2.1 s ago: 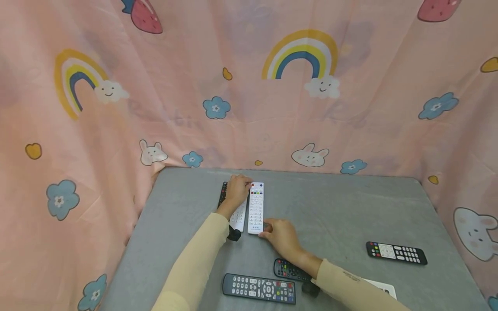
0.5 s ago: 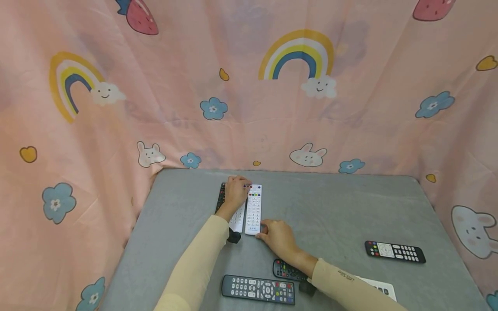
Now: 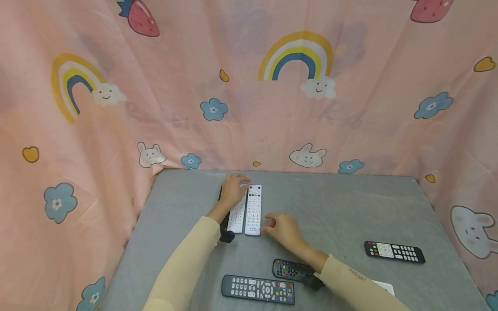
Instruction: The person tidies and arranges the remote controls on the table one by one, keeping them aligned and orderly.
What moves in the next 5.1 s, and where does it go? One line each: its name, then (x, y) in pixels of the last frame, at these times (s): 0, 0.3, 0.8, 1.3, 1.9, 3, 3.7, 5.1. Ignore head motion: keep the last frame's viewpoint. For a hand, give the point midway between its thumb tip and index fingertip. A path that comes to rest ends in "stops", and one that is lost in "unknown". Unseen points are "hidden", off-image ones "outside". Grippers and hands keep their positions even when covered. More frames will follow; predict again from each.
long dark remote with gray buttons: (258, 289) (258, 289) (258, 289) (258, 289) (259, 289) (258, 286) (262, 261) (273, 237)
left hand: (256, 182) (253, 187) (245, 222) (240, 255) (237, 272) (235, 275) (238, 258) (257, 250)
right hand: (270, 222) (274, 222) (288, 242) (298, 271) (297, 289) (294, 287) (301, 256) (307, 215)

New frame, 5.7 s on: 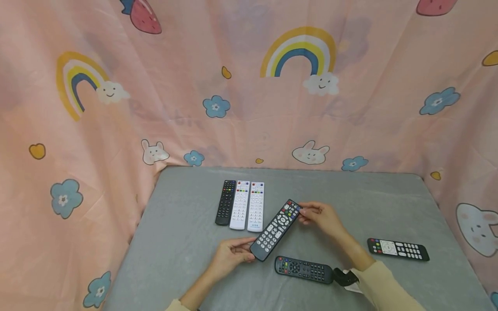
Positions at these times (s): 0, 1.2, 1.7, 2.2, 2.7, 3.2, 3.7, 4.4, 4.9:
long dark remote with gray buttons: (275, 231) (279, 213) (278, 208) (277, 207) (278, 203) (275, 204) stops
left hand: (262, 246) (273, 234) (274, 230) stops
right hand: (306, 207) (301, 186) (298, 181) (295, 179) (293, 177) (289, 177) (287, 178) stops

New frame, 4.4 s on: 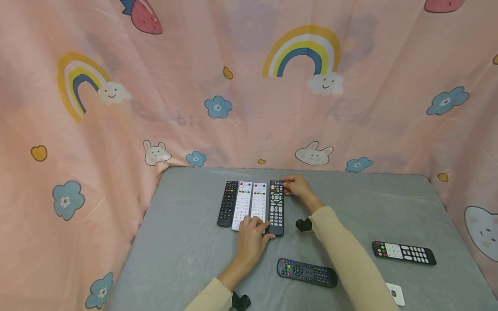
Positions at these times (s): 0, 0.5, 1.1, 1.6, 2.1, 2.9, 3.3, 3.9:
left hand: (279, 228) (279, 229) (279, 230) (280, 232) (283, 238) (287, 263) (288, 268) (286, 269)
right hand: (289, 181) (288, 181) (288, 182) (291, 180) (294, 184) (311, 217) (326, 238) (334, 255)

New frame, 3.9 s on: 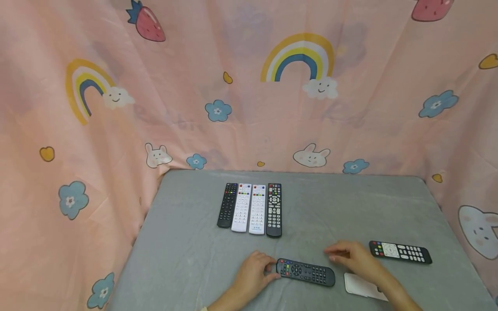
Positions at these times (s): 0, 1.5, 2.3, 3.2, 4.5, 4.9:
short rounded black remote: (306, 272) (306, 272) (304, 272) (296, 254) (291, 231) (291, 225)
left hand: (285, 268) (285, 268) (284, 267) (277, 242) (278, 213) (280, 205)
right hand: (332, 254) (333, 276) (330, 277) (320, 264) (312, 246) (310, 240)

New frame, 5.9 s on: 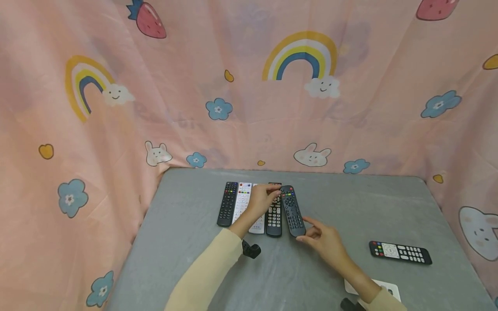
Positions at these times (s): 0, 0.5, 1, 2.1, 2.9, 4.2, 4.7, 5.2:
left hand: (287, 188) (291, 186) (292, 187) (292, 188) (292, 190) (294, 189) (305, 198) (325, 219)
right hand: (306, 227) (304, 223) (302, 222) (300, 225) (299, 225) (301, 222) (312, 220) (342, 220)

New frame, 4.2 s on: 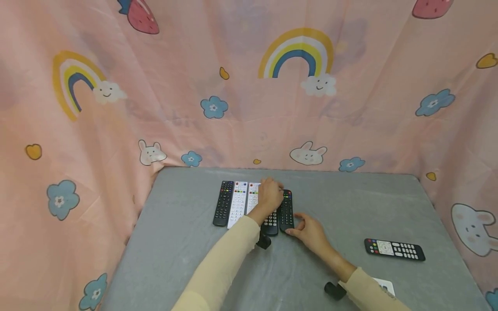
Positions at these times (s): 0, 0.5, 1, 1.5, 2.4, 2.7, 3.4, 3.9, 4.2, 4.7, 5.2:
black remote with white buttons: (395, 250) (395, 250) (395, 250) (395, 250) (395, 249) (395, 249) (393, 246) (384, 239) (375, 234) (358, 228) (347, 222)
left hand: (290, 188) (301, 196) (321, 218) (342, 242) (367, 246) (368, 250) (371, 251) (360, 237) (353, 231) (339, 219) (331, 211)
right hand: (298, 221) (308, 219) (338, 218) (384, 220) (422, 237) (422, 240) (421, 240) (412, 236) (399, 234) (381, 234) (369, 231)

